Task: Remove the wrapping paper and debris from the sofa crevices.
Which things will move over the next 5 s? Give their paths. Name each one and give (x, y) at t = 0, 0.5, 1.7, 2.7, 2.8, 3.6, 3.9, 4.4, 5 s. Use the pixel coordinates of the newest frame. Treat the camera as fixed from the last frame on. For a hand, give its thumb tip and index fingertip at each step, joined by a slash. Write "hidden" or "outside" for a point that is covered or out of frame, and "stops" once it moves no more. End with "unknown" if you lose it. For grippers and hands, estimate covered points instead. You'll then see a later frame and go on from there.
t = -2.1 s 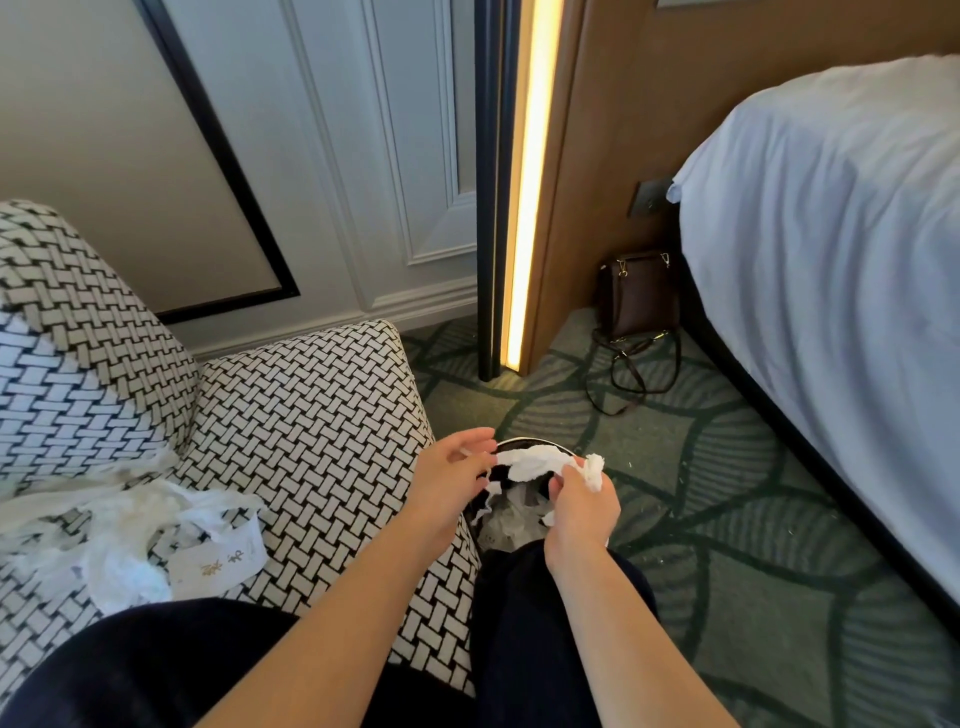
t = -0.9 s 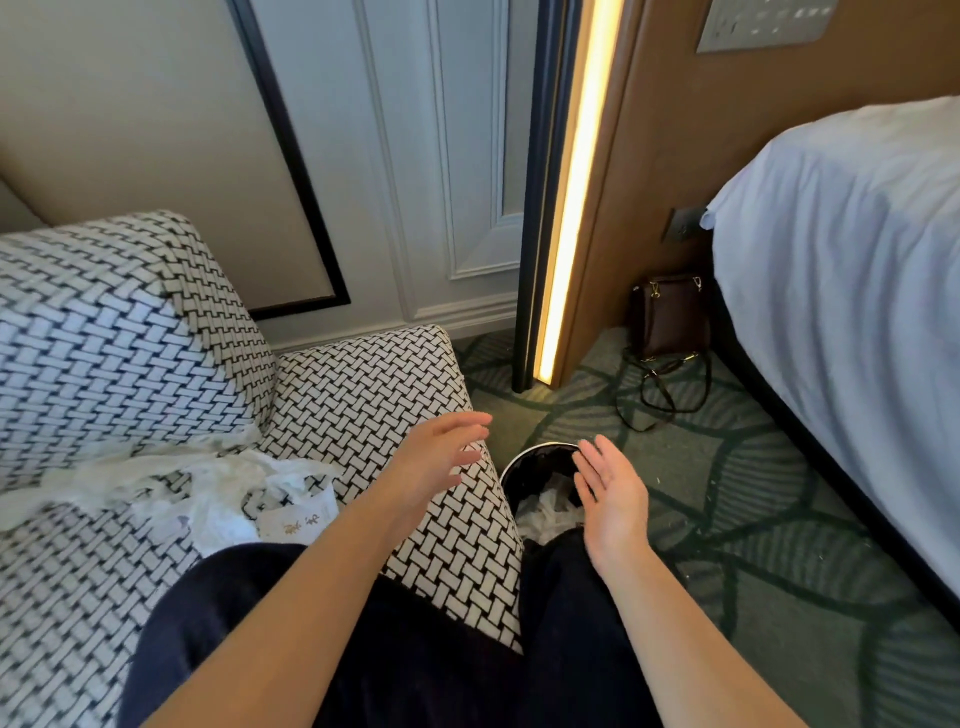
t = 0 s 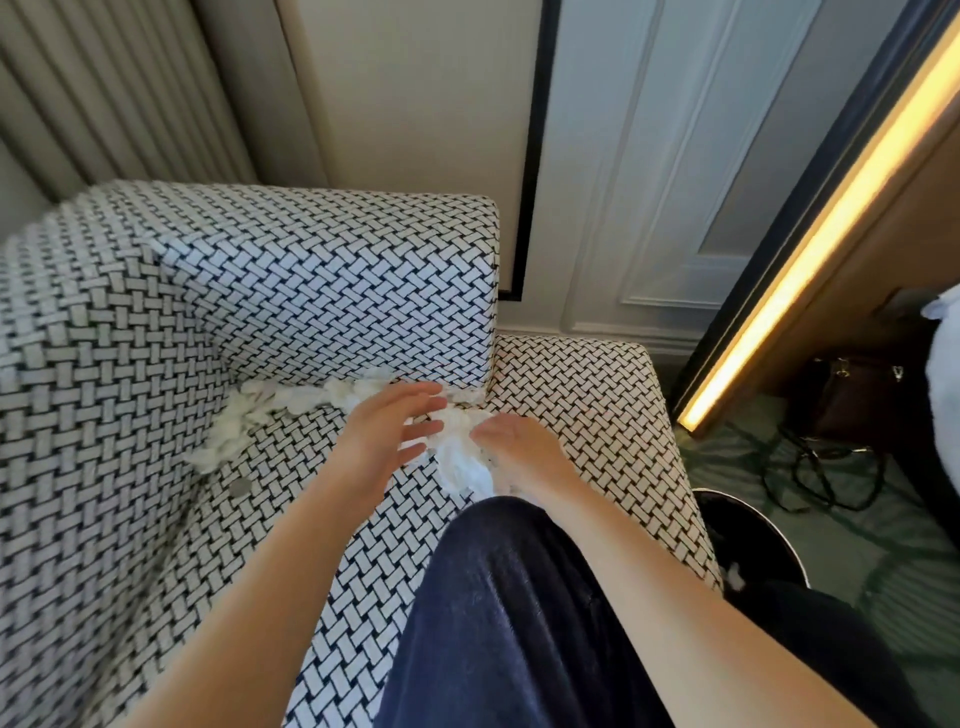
crumpled white tissue wad: (462, 458) (462, 444) (558, 416) (615, 461) (650, 477) (843, 533) (841, 543) (806, 573) hidden
long white tissue strip: (517, 440) (517, 440) (506, 441) (528, 365) (567, 366) (775, 476) (788, 561) hidden hidden
left hand: (426, 396)/(443, 387) (377, 464)/(395, 452) (488, 437)/(491, 412) (508, 375)/(508, 387) (548, 377)/(548, 387) (762, 485)/(766, 490) (777, 509)/(765, 500) (737, 487)/(739, 486) (704, 457)/(706, 451)
right hand: (475, 429)/(469, 429) (443, 464)/(464, 474) (564, 417)/(571, 409) (621, 454)/(639, 438) (658, 472)/(672, 455) (863, 539)/(872, 539) (863, 550)/(871, 547) (871, 534)/(849, 543) (765, 494)/(752, 491)

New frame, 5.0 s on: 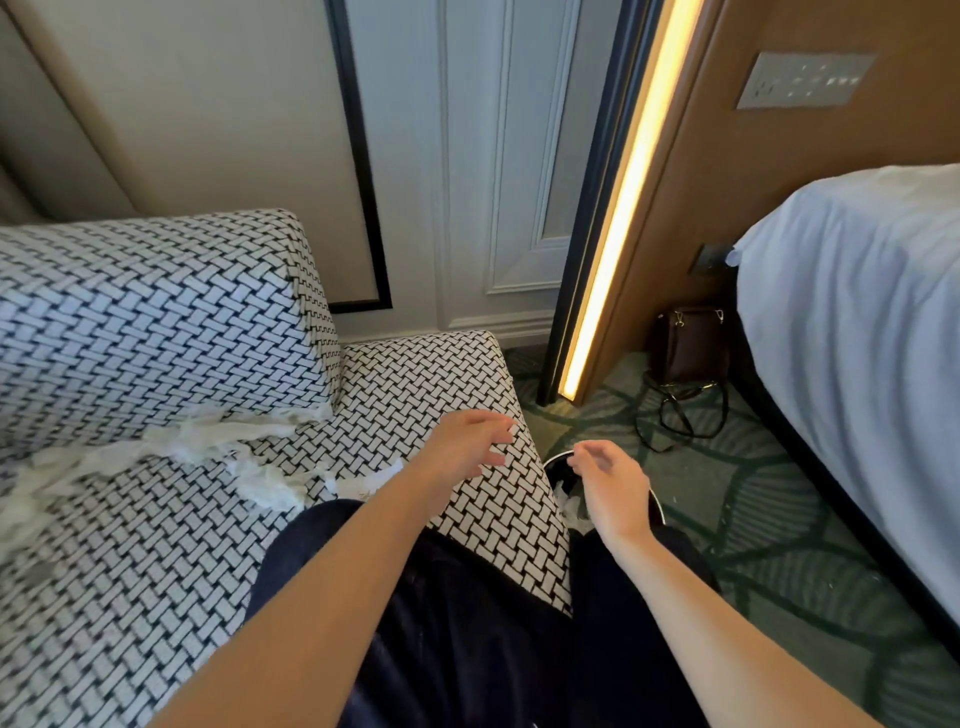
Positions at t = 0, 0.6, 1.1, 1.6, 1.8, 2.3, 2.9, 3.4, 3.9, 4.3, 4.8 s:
white paper tag: (367, 483) (367, 483) (367, 483) (362, 496) (347, 476) (315, 418) (317, 423) (517, 439) (667, 452) (661, 454) (618, 506)
small crumpled white tissue: (267, 485) (267, 485) (267, 485) (267, 485) (267, 485) (267, 485) (236, 525) (379, 415) (581, 433) hidden hidden
left hand: (509, 423)/(516, 417) (307, 395)/(320, 394) (248, 445)/(261, 446) (234, 483)/(248, 482) (232, 500)/(248, 489) (309, 504)/(306, 476) (224, 514)/(226, 501) (369, 408)/(368, 400) (570, 424)/(564, 407) (570, 448)/(570, 437) (522, 432)/(530, 424)
right hand: (578, 444)/(571, 444) (375, 466)/(370, 439) (368, 510)/(355, 461) (375, 500)/(368, 491) (358, 471)/(354, 472) (312, 423)/(314, 423) (314, 428)/(315, 430) (507, 440)/(514, 444) (666, 458)/(662, 465) (658, 456)/(663, 456) (661, 459)/(668, 452)

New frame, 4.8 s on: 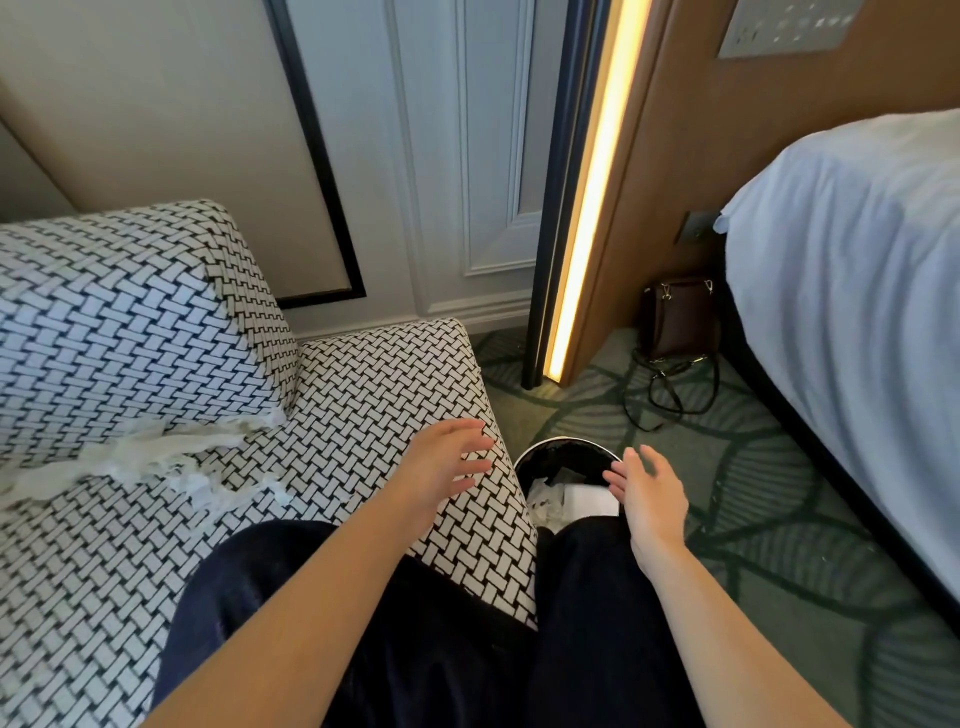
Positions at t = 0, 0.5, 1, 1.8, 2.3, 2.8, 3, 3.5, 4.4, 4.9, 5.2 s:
thin twisted tissue scrap: (267, 489) (267, 489) (267, 489) (210, 525) (236, 418) (223, 421) (221, 421) (178, 432) (528, 448) (602, 453) (610, 451)
flat white tissue scrap: (207, 491) (207, 491) (207, 491) (207, 491) (207, 491) (198, 487) (183, 490) (126, 533) (376, 401) (545, 427) (561, 428)
left hand: (476, 434)/(486, 424) (357, 398)/(368, 383) (105, 468)/(124, 445) (63, 553)/(74, 534) (184, 518)/(170, 479) (210, 498)/(208, 483) (166, 513)/(181, 489) (92, 549)/(117, 520) (357, 393)/(367, 378) (535, 418)/(547, 410) (554, 425)/(560, 421)
right hand: (633, 452)/(643, 443) (524, 462)/(508, 458) (246, 462)/(239, 443) (213, 526)/(221, 521) (219, 424)/(216, 423) (204, 428)/(201, 422) (203, 429)/(201, 425) (168, 440)/(159, 437) (523, 457)/(515, 451) (602, 449)/(596, 447) (610, 446)/(604, 450)

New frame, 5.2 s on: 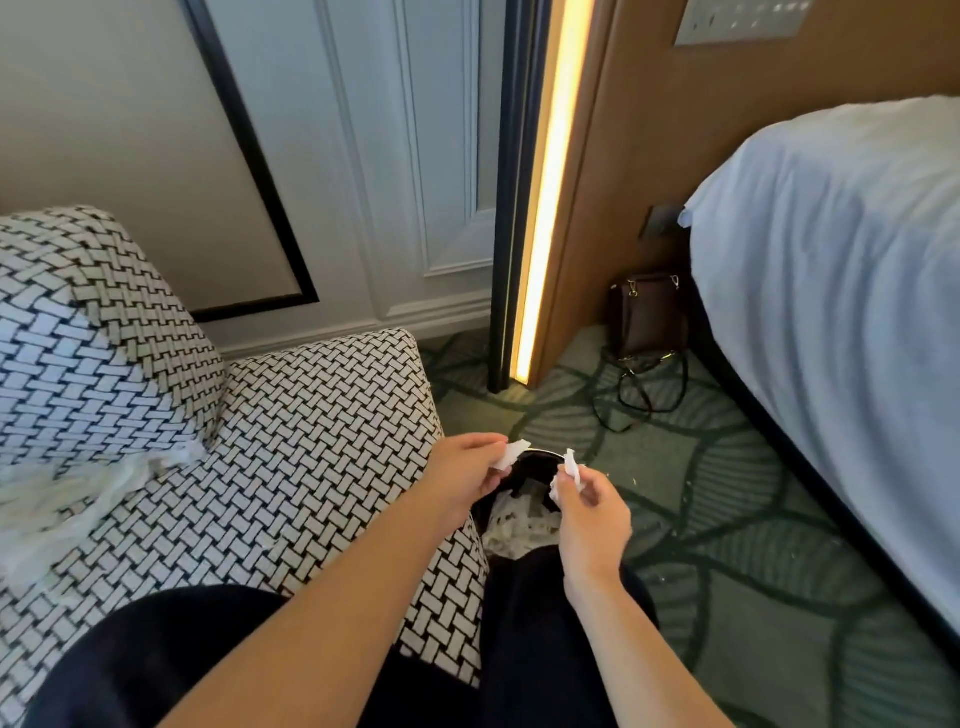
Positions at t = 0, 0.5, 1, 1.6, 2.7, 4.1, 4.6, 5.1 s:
torn white tissue with tail: outside outside outside outside outside (27, 585) outside (9, 528)
left hand: (503, 451)/(511, 445) (523, 453)/(525, 447) (510, 455)/(509, 450) (487, 457)/(491, 452) (281, 420)/(301, 415) outside (54, 611)/(39, 575) (11, 526)/(41, 519)
right hand: (566, 470)/(559, 475) (572, 470)/(566, 468) (563, 469)/(557, 465) (577, 460)/(577, 453) (442, 481)/(422, 485) (99, 569)/(95, 559) (75, 520)/(79, 515) (100, 509)/(101, 504)

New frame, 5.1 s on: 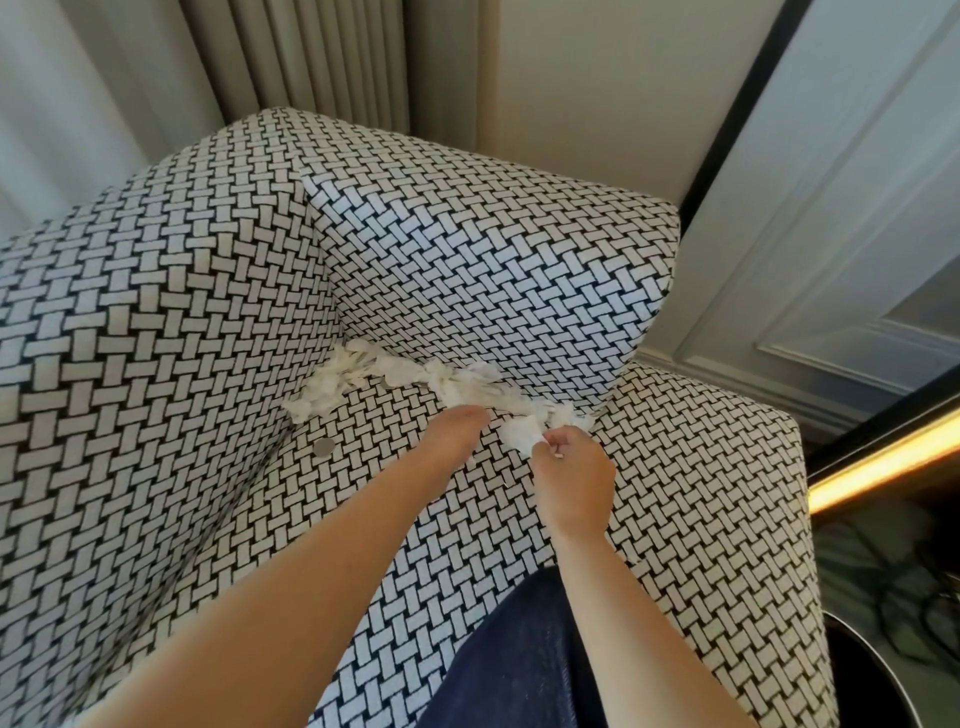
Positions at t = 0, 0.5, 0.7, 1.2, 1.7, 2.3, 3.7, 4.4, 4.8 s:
torn white tissue with tail: (523, 432) (519, 430) (525, 423) (728, 517) outside outside hidden hidden hidden
small white tissue shred: (448, 413) (433, 412) (425, 420) (531, 420) (845, 555) (953, 670) hidden hidden hidden
left hand: (485, 414)/(494, 418) (435, 422)/(442, 416) (425, 435)/(442, 431) (537, 430)/(546, 428) (885, 571)/(872, 576) outside (768, 551)/(777, 538) (398, 447)/(403, 417) (426, 468)/(396, 415)
right hand: (544, 442)/(539, 436) (540, 436)/(534, 429) (544, 430)/(538, 421) (714, 520)/(736, 484) outside outside (867, 596)/(844, 579) (427, 449)/(428, 426) (439, 435)/(453, 395)

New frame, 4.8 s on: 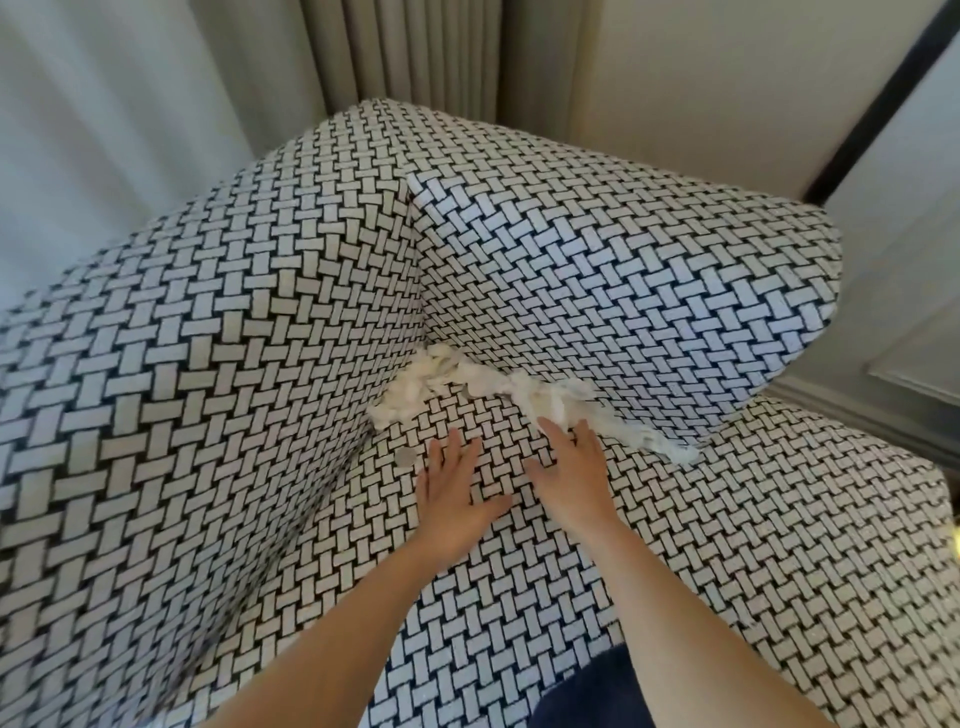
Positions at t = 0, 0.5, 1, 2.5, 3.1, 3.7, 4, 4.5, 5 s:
small folded tissue scrap: (561, 405) (589, 397) (622, 444) (542, 449) (539, 444) (530, 439) (528, 440) (528, 444) (535, 471)
crumpled cream tissue clump: (401, 396) (401, 396) (401, 396) (401, 396) (408, 380) (413, 376) (421, 375) (430, 412) (449, 406)
left hand: (510, 489)/(478, 428) (491, 469)/(480, 428) (585, 441)/(556, 408) (389, 442)/(385, 436) (460, 407)/(434, 370) (440, 405)/(411, 390) (427, 398)/(416, 395) (426, 452)/(430, 438) (445, 424)/(440, 401)
right hand: (526, 455)/(539, 411) (589, 400)/(578, 409) (628, 437)/(617, 445) (539, 433)/(535, 433) (537, 427)/(533, 427) (526, 423)/(520, 422) (527, 426)/(520, 423) (526, 429)/(517, 424) (530, 457)/(518, 464)

